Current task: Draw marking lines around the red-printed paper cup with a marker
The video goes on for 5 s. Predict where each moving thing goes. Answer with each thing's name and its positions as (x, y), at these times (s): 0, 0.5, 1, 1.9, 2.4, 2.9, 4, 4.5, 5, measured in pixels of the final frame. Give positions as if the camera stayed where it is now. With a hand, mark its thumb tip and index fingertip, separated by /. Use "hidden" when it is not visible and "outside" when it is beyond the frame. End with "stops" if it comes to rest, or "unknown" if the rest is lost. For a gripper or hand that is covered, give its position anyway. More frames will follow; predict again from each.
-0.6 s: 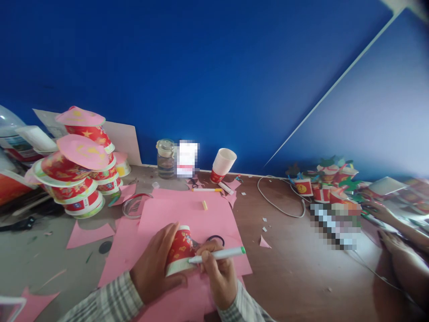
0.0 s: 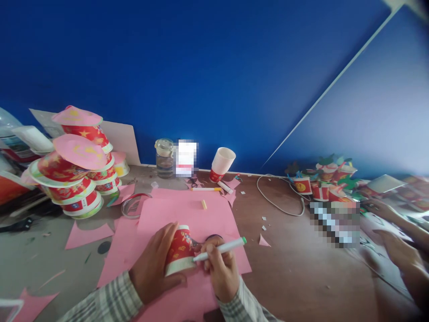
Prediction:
white marker with green end: (220, 250) (220, 250) (220, 251) (221, 247) (219, 246) (220, 256) (219, 263) (210, 260) (208, 260)
left hand: (185, 282)/(174, 225) (185, 282)/(175, 225) (185, 282)/(175, 225) (185, 283)/(174, 225) (185, 282)/(175, 225) (186, 268)/(171, 221) (187, 272)/(170, 223) (184, 291)/(171, 225) (185, 292)/(172, 225)
right hand: (209, 245)/(203, 255) (209, 245)/(203, 255) (210, 245)/(204, 256) (211, 242)/(205, 251) (211, 240)/(205, 251) (205, 246)/(203, 235) (204, 255)/(198, 240) (197, 263)/(190, 258) (196, 264)/(190, 260)

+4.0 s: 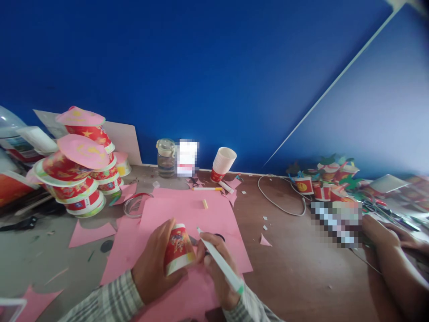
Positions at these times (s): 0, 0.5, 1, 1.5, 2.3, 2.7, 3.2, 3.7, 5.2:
white marker with green end: (221, 262) (211, 259) (210, 259) (211, 254) (205, 266) (202, 272) (213, 246) (206, 247) (214, 244)
left hand: (188, 271)/(171, 222) (186, 290)/(173, 224) (186, 290)/(173, 224) (187, 288)/(174, 224) (185, 277)/(173, 222) (187, 269)/(172, 220) stops
right hand: (205, 254)/(199, 239) (198, 262)/(192, 257) (197, 262)/(191, 259) (202, 255)/(194, 256) unknown

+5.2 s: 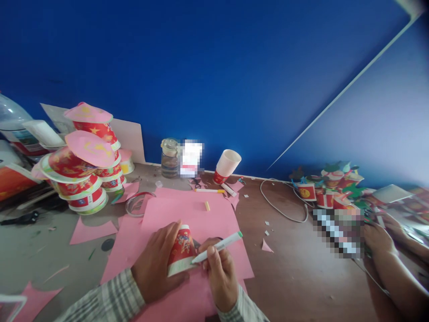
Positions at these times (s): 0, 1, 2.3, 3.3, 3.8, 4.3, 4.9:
white marker with green end: (217, 248) (219, 247) (220, 247) (226, 234) (232, 186) (217, 188) (215, 189)
left hand: (189, 275)/(179, 224) (189, 276)/(179, 224) (189, 276)/(179, 224) (187, 265)/(174, 219) (186, 262)/(173, 221) (186, 268)/(173, 223) (188, 267)/(174, 223)
right hand: (213, 247)/(200, 253) (213, 245)/(202, 251) (213, 246)/(203, 252) (218, 229)/(223, 214) (222, 186)/(218, 189) (214, 184)/(211, 192) (212, 186)/(210, 195)

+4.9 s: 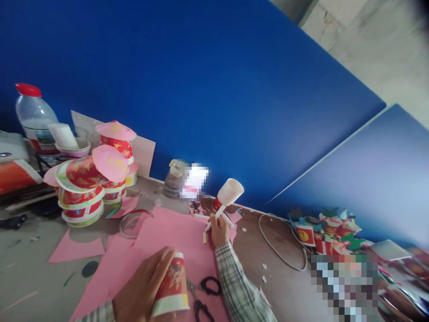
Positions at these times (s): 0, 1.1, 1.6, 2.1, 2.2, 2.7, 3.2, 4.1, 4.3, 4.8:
red-printed paper cup: (172, 285) (171, 288) (171, 294) (169, 297) (166, 297) (161, 307) (158, 308) (157, 307) (157, 306) (168, 298)
white marker with green end: (215, 217) (228, 239) (212, 277) (222, 271) (219, 272) (198, 288) (198, 286) (191, 275) (192, 271) (196, 248)
pale yellow marker cap: (204, 238) hidden hidden hidden (205, 253) (179, 266) (165, 264) (164, 269) (170, 253) (193, 228)
left hand: (177, 313)/(171, 253) (174, 314)/(172, 255) outside/(175, 258) outside/(173, 255) outside/(170, 252) (173, 297)/(174, 257) (161, 271)/(166, 255) (160, 272)/(168, 258) (160, 273)/(164, 245) outside/(171, 257)
right hand: (213, 213)/(209, 223) (221, 237)/(214, 233) (204, 265)/(204, 253) (209, 257)/(214, 245) (205, 257)/(211, 246) (184, 264)/(191, 255) (190, 263)/(190, 253) (184, 263)/(179, 256) (190, 258)/(188, 245) (190, 247)/(194, 228)

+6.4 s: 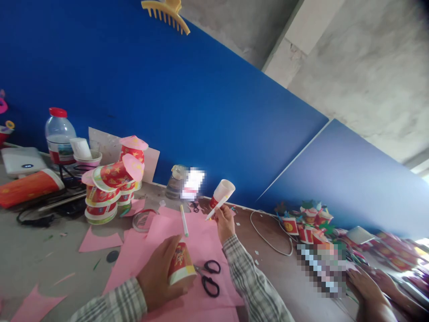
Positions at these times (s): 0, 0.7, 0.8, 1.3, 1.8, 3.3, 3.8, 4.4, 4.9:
red-printed paper cup: (180, 264) (179, 260) (179, 259) (184, 251) (183, 252) stops
white marker with yellow end: (219, 205) (205, 255) (201, 258) (209, 251) (225, 254) (219, 268) stops
left hand: (186, 285)/(180, 236) (187, 282)/(177, 231) (188, 280)/(177, 231) (187, 275)/(173, 228) (186, 270)/(176, 229) stops
right hand: (218, 205)/(215, 204) (197, 273)/(197, 252) (195, 274)/(192, 255) (198, 264)/(200, 250) (226, 260)/(216, 248) (208, 263)/(204, 268) (209, 263)/(205, 269) (211, 263)/(207, 271) (212, 263)/(208, 271)

